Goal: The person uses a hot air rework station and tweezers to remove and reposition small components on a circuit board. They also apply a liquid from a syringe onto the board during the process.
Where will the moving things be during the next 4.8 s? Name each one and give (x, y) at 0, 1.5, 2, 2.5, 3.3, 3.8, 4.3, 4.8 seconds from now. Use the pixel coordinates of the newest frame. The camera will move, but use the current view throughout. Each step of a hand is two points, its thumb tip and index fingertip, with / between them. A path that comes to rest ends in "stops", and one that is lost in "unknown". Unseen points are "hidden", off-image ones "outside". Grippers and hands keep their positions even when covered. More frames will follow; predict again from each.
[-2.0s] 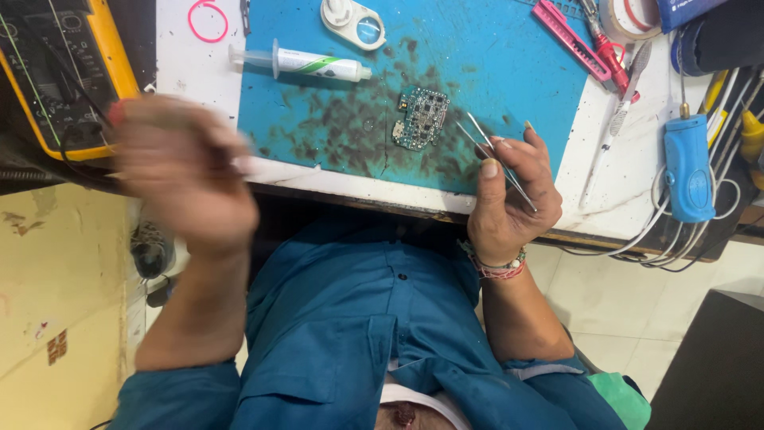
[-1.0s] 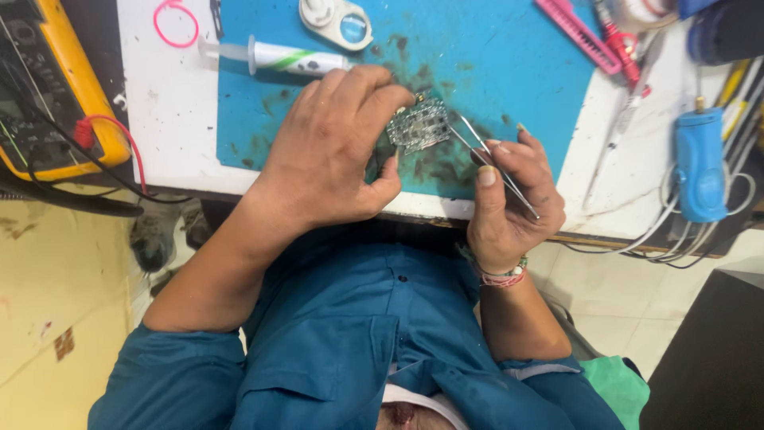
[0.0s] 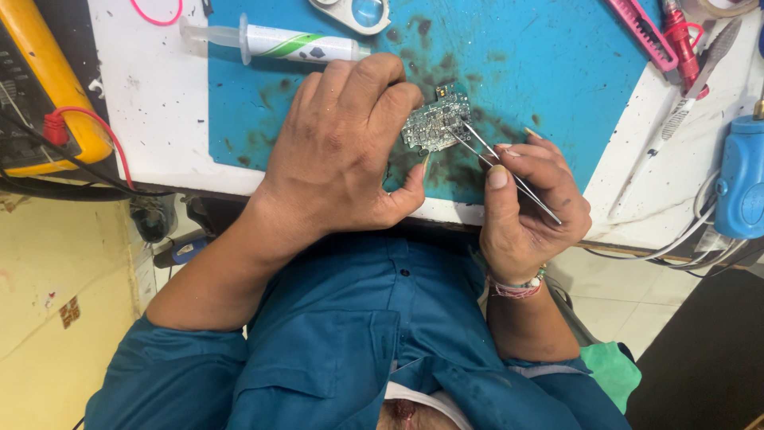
metal tweezers: (510, 174) (510, 174) (509, 176) (512, 175) (510, 175) (508, 182) (492, 225) (304, 264)
syringe with white and green label: (279, 44) (279, 44) (279, 44) (279, 44) (291, 63) (271, 57) (251, 50) (251, 50)
white folding magnifier loupe: (352, 10) (352, 10) (352, 10) (352, 10) (352, 10) outside outside outside
left hand: (414, 168)/(409, 100) (416, 171)/(414, 100) (414, 173)/(425, 97) (407, 173)/(429, 106) (324, 121)/(320, 71) (290, 158)/(242, 114) outside (223, 260)/(165, 225)
right hand: (499, 166)/(507, 158) (498, 166)/(507, 158) (498, 166)/(506, 158) (502, 170)/(512, 157) (497, 177)/(517, 157) (491, 184)/(512, 170) (482, 214)/(500, 211) (315, 283)/(294, 308)

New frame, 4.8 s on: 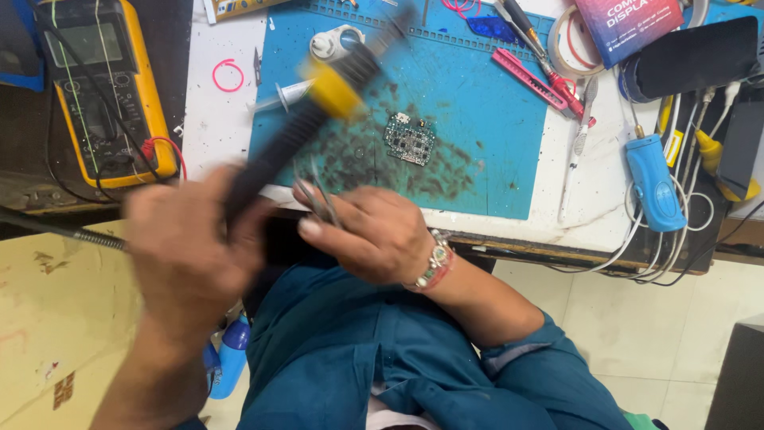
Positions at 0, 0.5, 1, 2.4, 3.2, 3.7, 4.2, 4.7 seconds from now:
metal tweezers: (320, 197) (332, 148) (487, 146) (453, 168) (448, 173) stops
black and yellow hot air gun: (304, 123) (351, 164) (289, 141) outside (380, 8) (378, 9) (385, 17) (383, 17)
left hand: (265, 204)/(233, 171) (322, 265)/(290, 191) (213, 224)/(190, 162) (439, 3)/outside (450, 4)/outside (450, 5)/outside (452, 7)/outside (449, 13)/outside
right hand: (327, 224)/(312, 217) (328, 199)/(327, 174) (442, 163)/(467, 128) (443, 168)/(452, 155) (433, 164)/(445, 162) (433, 165)/(444, 167) stops

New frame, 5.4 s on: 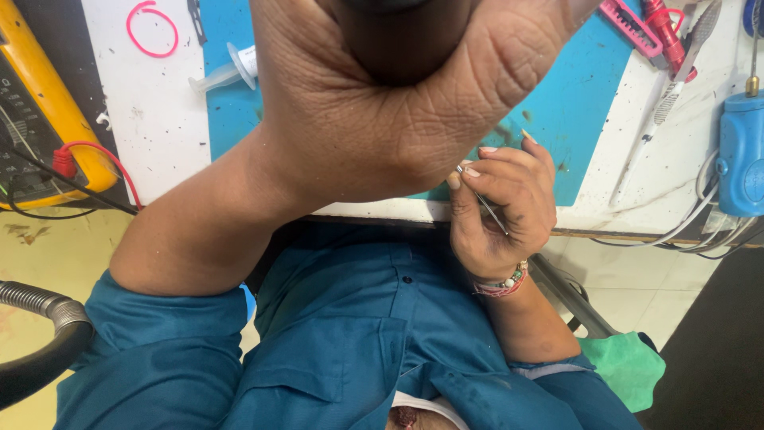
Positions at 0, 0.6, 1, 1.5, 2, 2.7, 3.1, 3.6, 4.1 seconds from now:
left hand: (531, 30)/outside (540, 27)/(557, 2) (544, 23)/outside (542, 19)/outside (541, 16)/outside (542, 19)/outside (540, 22)/outside (534, 24)/outside (530, 21)/outside

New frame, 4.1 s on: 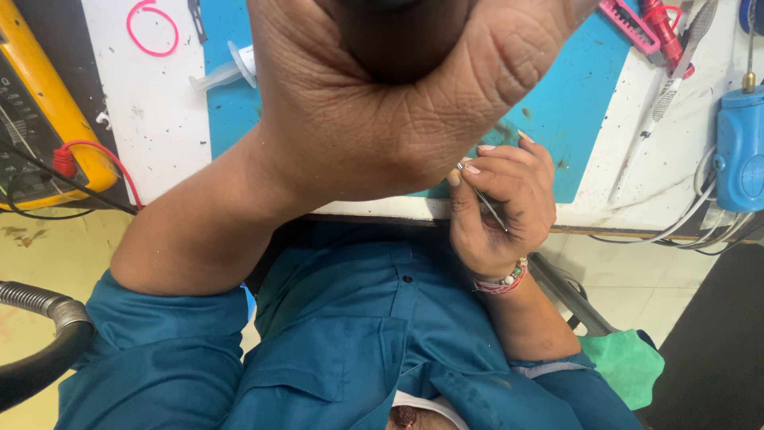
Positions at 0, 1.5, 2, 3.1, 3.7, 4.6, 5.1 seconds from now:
metal tweezers: (473, 185) (479, 214) (477, 215) (500, 202) (507, 205) (472, 191) (472, 191)
left hand: (535, 23)/outside outside outside (398, 177)/(395, 113) (413, 191)/(410, 106) (407, 176)/(376, 114) (407, 177)/(376, 117)
right hand: (453, 167)/(469, 177) (461, 205)/(487, 213) (458, 207)/(485, 213) (489, 205)/(515, 202) (492, 207)/(519, 198) (465, 179)/(473, 173) (463, 180)/(471, 173)

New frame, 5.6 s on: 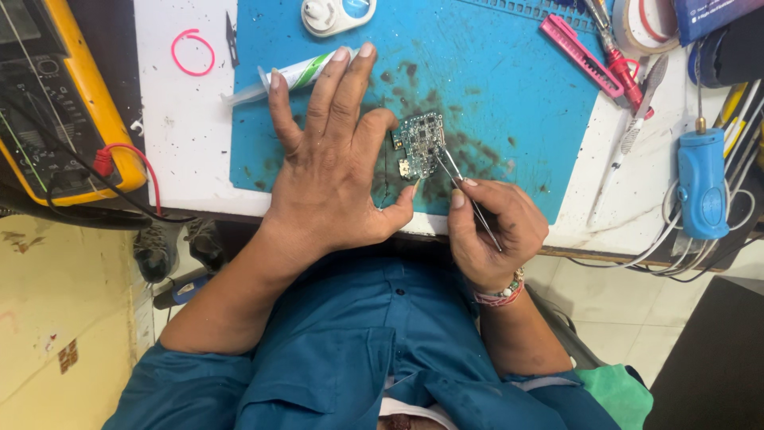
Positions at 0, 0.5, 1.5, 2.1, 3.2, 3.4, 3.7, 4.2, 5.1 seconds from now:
metal tweezers: (469, 198) (469, 198) (467, 201) (467, 200) (468, 199) (466, 201) (465, 203) (488, 192) (498, 173)
right hand: (461, 187)/(468, 182) (459, 187)/(466, 182) (459, 189)/(465, 186) (458, 188)/(464, 185) (459, 187)/(465, 184) (457, 191)/(463, 186) (455, 191)/(463, 187) (478, 188)/(486, 180) (484, 167)/(488, 161)

